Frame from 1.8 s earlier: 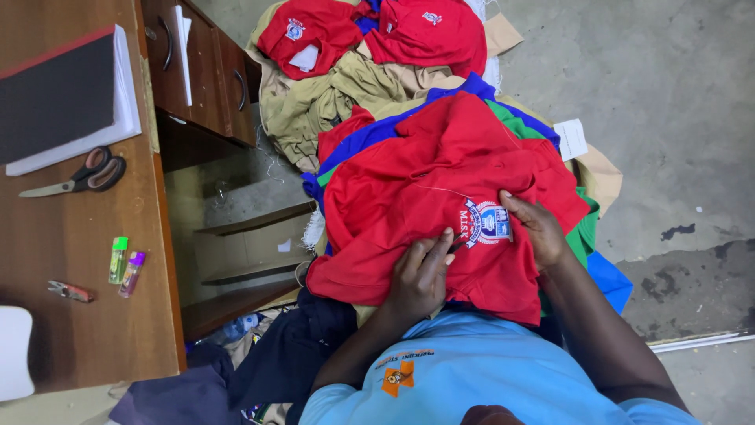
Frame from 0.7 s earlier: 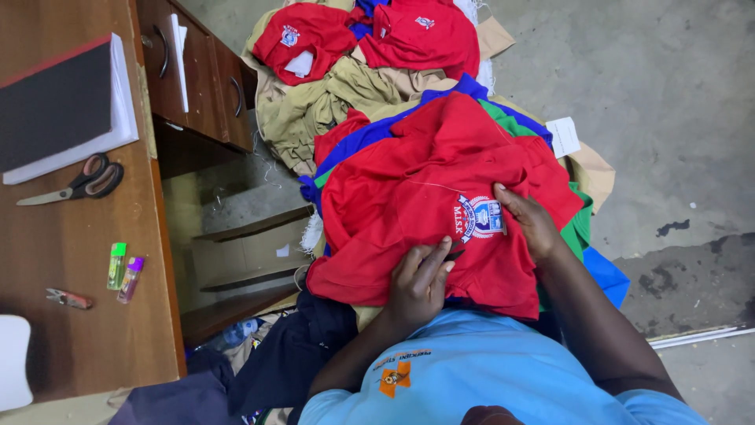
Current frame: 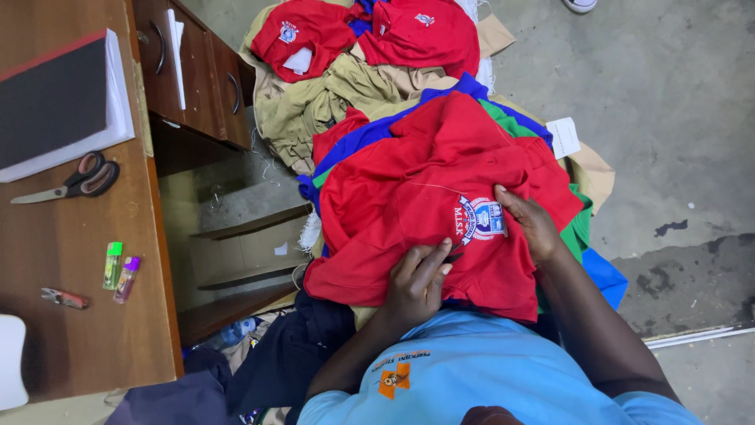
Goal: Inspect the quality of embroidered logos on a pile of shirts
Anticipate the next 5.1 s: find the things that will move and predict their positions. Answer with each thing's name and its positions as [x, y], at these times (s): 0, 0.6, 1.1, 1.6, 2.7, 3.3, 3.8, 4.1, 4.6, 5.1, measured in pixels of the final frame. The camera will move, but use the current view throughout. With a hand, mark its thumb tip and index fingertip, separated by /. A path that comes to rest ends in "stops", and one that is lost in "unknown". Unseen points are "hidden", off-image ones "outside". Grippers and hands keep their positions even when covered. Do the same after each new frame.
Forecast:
red shirt with embroidered crest: [439, 213] [440, 212] [440, 211] [441, 207] [450, 194] stops
purple thread snips: [449, 257] [453, 256] [450, 251] [452, 247] [453, 222] [460, 235] stops
left hand: [446, 265]/[449, 241] [451, 262]/[453, 239] [449, 255]/[455, 241] [450, 253]/[454, 235] [458, 240]/[459, 205] [468, 243]/[462, 218] [469, 241]/[465, 216] [464, 240]/[469, 222] stops
right hand: [501, 192]/[486, 191] [506, 193]/[490, 192] [503, 193]/[485, 193] [501, 198]/[483, 192] [483, 209]/[478, 183] [484, 207]/[481, 180] [480, 206]/[480, 176] [478, 210]/[481, 182] [477, 214]/[479, 187] [486, 228]/[482, 206]

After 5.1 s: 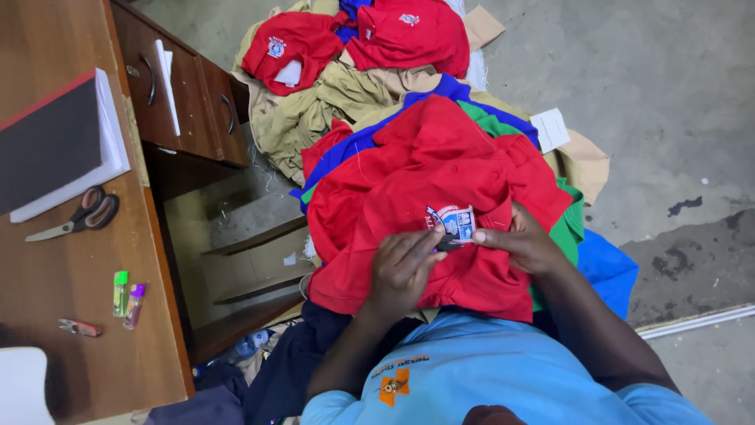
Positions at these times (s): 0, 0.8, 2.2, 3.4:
purple thread snips: [440, 244] [442, 233] [448, 231] [454, 248]
left hand: [442, 253]/[443, 231] [443, 239]/[450, 229] [448, 238]/[453, 229] [459, 255]/[454, 232]
right hand: [466, 236]/[462, 214] [476, 221]/[467, 202] [474, 228]/[467, 205] [477, 228]/[475, 210]

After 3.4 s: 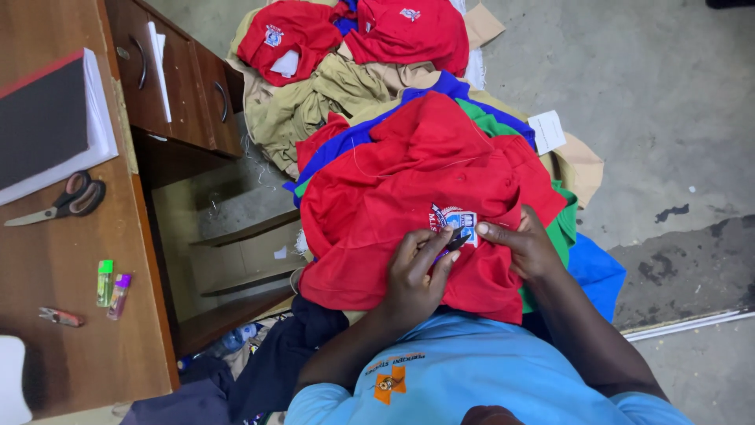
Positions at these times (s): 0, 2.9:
purple thread snips: [449, 244] outside
left hand: [454, 252]/[450, 229] [204, 358]/[228, 308]
right hand: [473, 226]/[471, 207] [446, 245]/[422, 186]

